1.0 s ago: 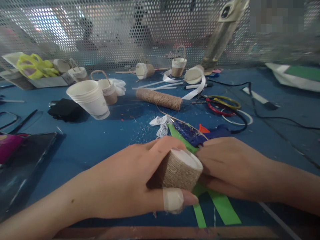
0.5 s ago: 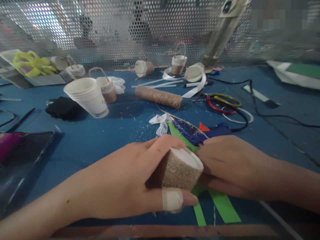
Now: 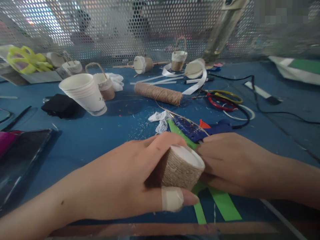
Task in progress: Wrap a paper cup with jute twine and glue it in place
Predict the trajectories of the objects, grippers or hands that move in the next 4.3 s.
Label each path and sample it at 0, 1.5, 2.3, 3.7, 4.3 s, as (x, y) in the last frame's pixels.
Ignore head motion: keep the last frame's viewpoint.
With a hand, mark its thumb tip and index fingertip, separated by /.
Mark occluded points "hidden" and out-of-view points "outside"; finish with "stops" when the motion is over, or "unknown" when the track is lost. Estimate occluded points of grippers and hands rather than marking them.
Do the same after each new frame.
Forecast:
twine-wrapped paper cup: (182, 169) (186, 173) (187, 174) (180, 171) (178, 169)
left hand: (199, 200)/(188, 159) (192, 205)/(187, 159) (195, 209)/(187, 162) (198, 203)/(186, 158) (193, 199)/(182, 159)
right hand: (199, 170)/(202, 176) (195, 163)/(208, 177) (195, 162)/(210, 178) (194, 173)/(199, 174) (185, 165)/(191, 170)

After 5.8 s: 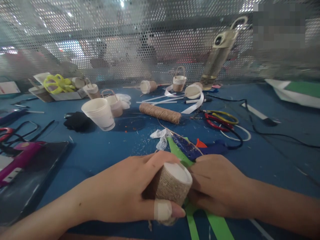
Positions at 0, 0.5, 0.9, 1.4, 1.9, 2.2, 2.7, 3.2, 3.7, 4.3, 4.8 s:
twine-wrapped paper cup: (173, 185) (173, 185) (171, 184) (171, 184) (172, 185) (172, 184) (174, 185) (175, 187) (176, 188) stops
left hand: (185, 214)/(179, 171) (184, 214)/(179, 172) (181, 207)/(179, 170) (180, 211)/(178, 172) (182, 212)/(179, 171) (184, 209)/(180, 169) (188, 213)/(183, 172) (187, 217)/(182, 172) (186, 219)/(183, 174) (184, 218)/(182, 174) (188, 222)/(183, 173)
right hand: (183, 182)/(193, 191) (182, 185)/(189, 189) (182, 186)/(187, 190) (185, 187)/(188, 191) (183, 187)/(189, 192) (183, 187)/(188, 192) (183, 188)/(190, 194) (183, 188)/(186, 191) (183, 189)/(201, 199) (182, 187)/(199, 197) (182, 189)/(191, 195)

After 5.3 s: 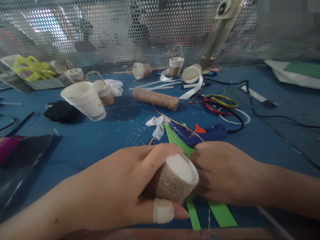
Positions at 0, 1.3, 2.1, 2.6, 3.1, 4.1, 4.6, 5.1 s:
left hand: (187, 211)/(181, 165) (191, 217)/(182, 163) (188, 211)/(181, 160) (189, 208)/(181, 160) (190, 211)/(181, 161) (186, 214)/(180, 161) stops
right hand: (181, 175)/(202, 185) (182, 173)/(196, 182) (181, 176)/(187, 180) stops

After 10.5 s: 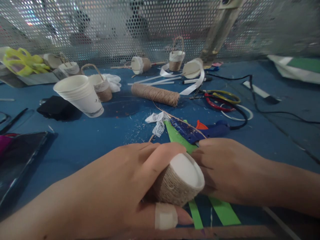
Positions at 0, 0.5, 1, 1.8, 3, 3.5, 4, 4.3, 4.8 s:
left hand: (199, 229)/(185, 164) (198, 221)/(184, 162) (195, 221)/(185, 161) (194, 220)/(183, 160) (199, 227)/(184, 163) (197, 226)/(185, 164) (203, 231)/(186, 168) (202, 228)/(186, 164) (206, 232)/(185, 167)
right hand: (184, 172)/(193, 180) (184, 174)/(196, 181) (181, 173)/(192, 179) (183, 175)/(192, 179) (185, 175)/(199, 183) (185, 171)/(201, 182) (185, 172)/(200, 182) (187, 168)/(203, 184) (184, 172)/(198, 182)

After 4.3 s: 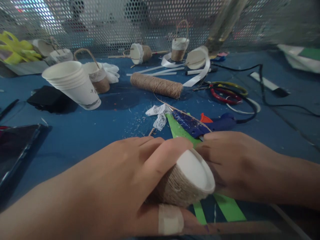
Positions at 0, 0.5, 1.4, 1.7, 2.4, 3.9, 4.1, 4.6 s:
twine-wrapped paper cup: (188, 178) (189, 178) (185, 178) (183, 178) (184, 178) (164, 144) (164, 138) (163, 147)
jute twine strand: (209, 129) (208, 129) (208, 129) (207, 129) (208, 129) (207, 137) (207, 138) (210, 136)
left hand: (209, 229)/(190, 159) (214, 234)/(188, 162) (207, 224)/(186, 161) (198, 219)/(187, 154) (201, 219)/(186, 153) (186, 141)/(164, 111) (186, 149)/(161, 112) (184, 132)/(167, 115)
right hand: (190, 164)/(207, 179) (187, 167)/(201, 177) (189, 171)/(200, 177) (184, 168)/(196, 174) (186, 169)/(199, 177) (204, 202)/(227, 199) (211, 221)/(228, 200) (210, 199)/(223, 195)

